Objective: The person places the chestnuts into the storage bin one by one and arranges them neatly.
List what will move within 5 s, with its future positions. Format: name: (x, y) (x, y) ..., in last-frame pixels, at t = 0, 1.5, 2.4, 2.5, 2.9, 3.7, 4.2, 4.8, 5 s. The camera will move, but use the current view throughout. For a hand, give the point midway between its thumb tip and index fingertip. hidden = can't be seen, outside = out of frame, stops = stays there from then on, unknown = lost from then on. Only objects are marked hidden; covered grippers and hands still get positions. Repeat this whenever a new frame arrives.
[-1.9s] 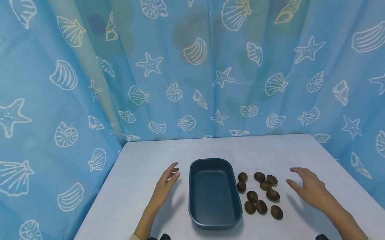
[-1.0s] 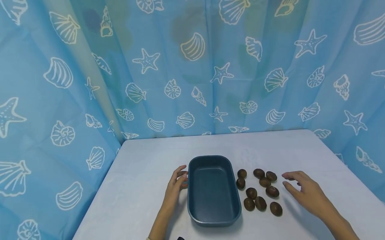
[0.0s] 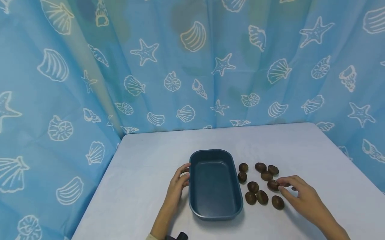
brown chestnut: (278, 202) (277, 198) (262, 178) (259, 177) (250, 171) (226, 159) (214, 154) (203, 154) (201, 156)
right hand: (276, 182) (275, 196) (262, 177) (260, 175) (250, 171) (226, 159) (215, 154) (205, 155) (203, 156)

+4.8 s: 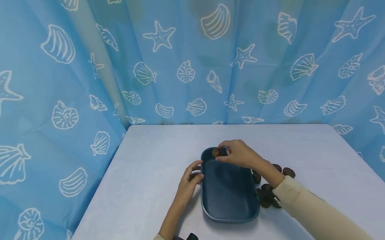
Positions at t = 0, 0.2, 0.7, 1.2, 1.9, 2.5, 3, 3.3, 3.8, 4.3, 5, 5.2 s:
brown chestnut: (217, 153) (214, 155) (211, 160) (211, 164) stops
brown chestnut: (279, 201) (279, 201) (279, 201) (279, 201) (279, 201) (279, 201) (279, 201) (279, 201) (279, 201) (280, 201) (278, 193) (275, 190)
right hand: (218, 153) (216, 155) (212, 159) (211, 165) (212, 163) (219, 159) (241, 167) (259, 172) (275, 184) (279, 199) (278, 193) (276, 189)

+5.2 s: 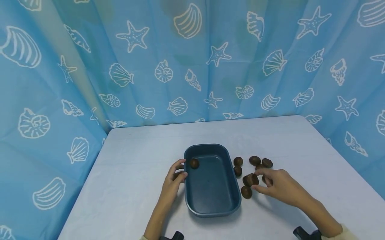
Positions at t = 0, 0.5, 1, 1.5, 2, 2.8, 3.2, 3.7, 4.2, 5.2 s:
brown chestnut: (253, 180) (240, 171) (225, 164) (213, 158) (205, 154) (203, 153) (205, 158) (205, 161) stops
right hand: (254, 179) (241, 171) (227, 164) (216, 159) (207, 154) (205, 154) (205, 159) (204, 154) (218, 146) (244, 162)

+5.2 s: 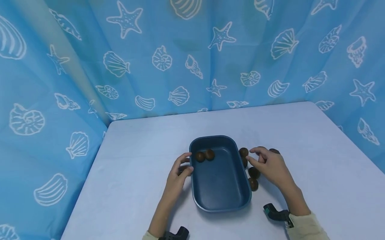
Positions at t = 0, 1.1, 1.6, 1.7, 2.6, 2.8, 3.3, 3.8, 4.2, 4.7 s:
brown chestnut: (253, 184) (253, 183) (253, 183) (253, 183) (253, 182) (255, 179) (252, 165) (230, 150) (211, 148) (200, 152)
right hand: (250, 155) (255, 180) (255, 181) (255, 182) (253, 180) (256, 178) (253, 165) (232, 152) (213, 148) (202, 152)

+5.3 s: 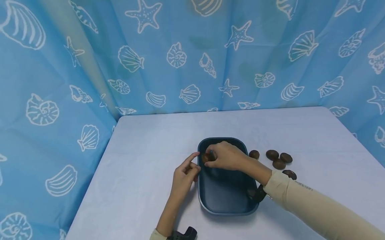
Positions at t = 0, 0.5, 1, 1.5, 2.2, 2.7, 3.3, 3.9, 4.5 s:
brown chestnut: (207, 159) (208, 163) (209, 167) stops
right hand: (208, 158) (211, 165) (210, 166) (211, 160) (244, 160) (257, 162) (268, 168) (268, 172) (268, 173)

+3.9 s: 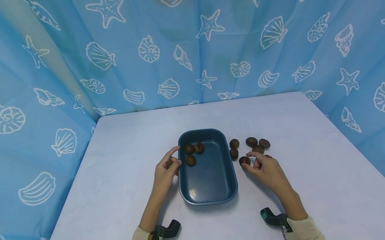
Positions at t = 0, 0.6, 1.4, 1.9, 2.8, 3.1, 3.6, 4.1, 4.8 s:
brown chestnut: (245, 162) (245, 161) (244, 159) (244, 156) (233, 148) (228, 147) (219, 147) (209, 148) (200, 151)
right hand: (246, 160) (247, 161) (246, 160) (244, 156) (234, 150) (230, 149) (220, 148) (211, 148) (202, 150)

